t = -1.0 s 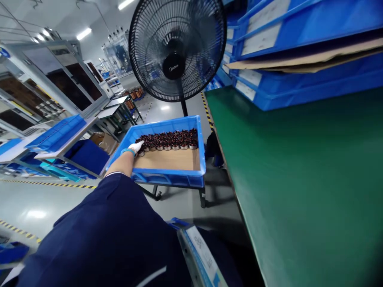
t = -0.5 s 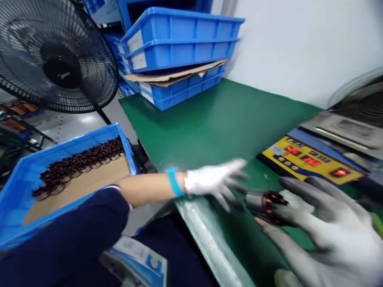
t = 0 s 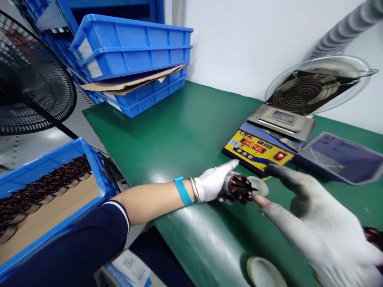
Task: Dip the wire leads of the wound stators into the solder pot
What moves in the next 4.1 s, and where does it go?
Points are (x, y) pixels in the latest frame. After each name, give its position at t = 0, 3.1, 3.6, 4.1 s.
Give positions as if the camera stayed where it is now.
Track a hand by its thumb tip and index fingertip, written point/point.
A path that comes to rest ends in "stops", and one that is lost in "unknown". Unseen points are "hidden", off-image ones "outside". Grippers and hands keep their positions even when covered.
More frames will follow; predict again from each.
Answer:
copper-wound stator: (238, 188) (281, 189) (278, 186) (332, 100)
left hand: (235, 162)/(242, 185) (237, 163)/(231, 170) (237, 165)/(231, 170) (239, 165)/(234, 170)
right hand: (252, 191)/(264, 168) (270, 190)/(281, 181) (278, 184)/(272, 172) (334, 101)/(351, 92)

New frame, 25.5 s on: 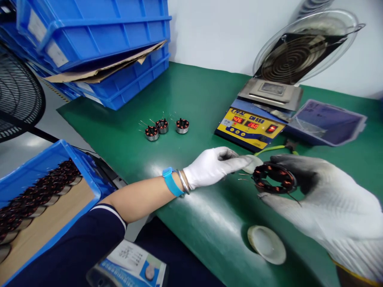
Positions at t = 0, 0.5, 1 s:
copper-wound stator: (275, 179) (288, 169) hidden
left hand: (256, 167)/(240, 170) (237, 153)/(230, 160) (240, 158)/(234, 161)
right hand: (260, 188)/(262, 166) (275, 178)/(289, 161) unknown

